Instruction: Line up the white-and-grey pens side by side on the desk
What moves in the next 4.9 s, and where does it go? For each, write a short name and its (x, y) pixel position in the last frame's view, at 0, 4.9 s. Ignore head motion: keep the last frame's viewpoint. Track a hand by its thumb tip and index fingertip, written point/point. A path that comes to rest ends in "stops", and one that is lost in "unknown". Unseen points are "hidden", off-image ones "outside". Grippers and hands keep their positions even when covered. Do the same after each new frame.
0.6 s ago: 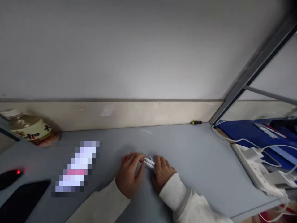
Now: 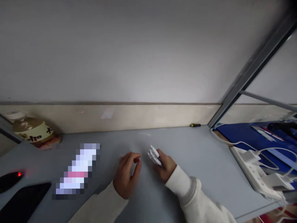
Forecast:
bunch of white-and-grey pens: (155, 157) (145, 169)
left hand: (139, 161)/(142, 159) (149, 170)/(145, 165)
right hand: (153, 168)/(152, 160) (141, 159)/(142, 155)

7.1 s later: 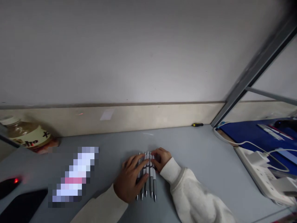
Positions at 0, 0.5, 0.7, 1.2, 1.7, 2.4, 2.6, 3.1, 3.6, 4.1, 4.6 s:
white-and-grey pen: (154, 177) (154, 177) (154, 177) (152, 175) (152, 174) (153, 174) (152, 175) (155, 174) (159, 177) (160, 155) (161, 151)
left hand: (147, 173)/(149, 161) (144, 174)/(151, 166) (142, 174)/(149, 167) (136, 170)/(142, 160) (139, 166)/(141, 164) (145, 173)/(148, 161) (147, 177)/(152, 164) (146, 177)/(150, 167) (144, 177)/(149, 168) (146, 179)/(148, 170) (143, 177)/(148, 168)
right hand: (152, 161)/(150, 156) (153, 164)/(147, 155) (153, 165)/(146, 154) (156, 161)/(149, 154) (152, 164)/(148, 156) (157, 163)/(148, 161) (157, 162)/(148, 160) (157, 166)/(151, 162) (162, 168)/(163, 166) (166, 153)/(167, 149) (167, 148)/(168, 145)

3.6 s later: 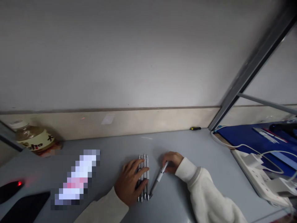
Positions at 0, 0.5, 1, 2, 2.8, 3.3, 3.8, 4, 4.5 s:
white-and-grey pen: (159, 179) (159, 157) (160, 153) (161, 153) (160, 154) (153, 166) (149, 170) (148, 171) (148, 167)
left hand: (144, 179)/(149, 170) (146, 181)/(149, 172) (144, 179)/(148, 170) (144, 178)/(149, 169) (144, 175)/(146, 164) (142, 170)/(146, 170) (142, 171)/(145, 174) (139, 171)/(141, 180) (139, 170)/(142, 174)
right hand: (162, 170)/(163, 168) (165, 155)/(166, 151) (166, 151)/(167, 148) (166, 150)/(167, 147) (166, 151)/(166, 148) (157, 170)/(159, 165) (157, 167)/(159, 182) (155, 172)/(155, 177) (154, 172)/(153, 166)

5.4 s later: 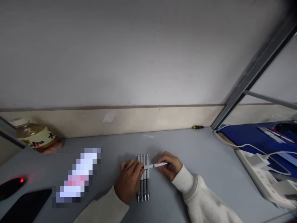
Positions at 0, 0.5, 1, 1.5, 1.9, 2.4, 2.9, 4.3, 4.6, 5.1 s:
white-and-grey pen: (150, 166) (150, 168) (152, 166) (165, 155) (155, 163) (152, 165) (150, 169) (150, 167) stops
left hand: (143, 168)/(144, 171) (143, 169)/(145, 172) (142, 170)/(149, 165) (140, 167)/(146, 164) (141, 167)/(147, 165) (142, 168)/(144, 170) (143, 170)/(146, 173) (143, 168)/(146, 168) (143, 170)/(147, 172) (143, 170)/(147, 171)
right hand: (156, 168)/(156, 166) (157, 165)/(154, 167) (159, 167)/(157, 167) (161, 160)/(164, 156) (163, 160)/(161, 162) (158, 165)/(156, 165) (153, 170)/(152, 168) (164, 158)/(161, 170) (160, 162)/(159, 173) (157, 173)/(156, 163)

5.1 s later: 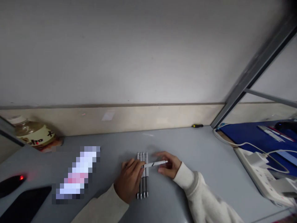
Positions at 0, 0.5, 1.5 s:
white-and-grey pen: (150, 165) (151, 166) (172, 159)
left hand: (143, 168)/(147, 169) (143, 169)/(147, 170) (148, 174)/(150, 168)
right hand: (156, 171)/(155, 161) (157, 163)/(161, 172) (173, 143)/(167, 140)

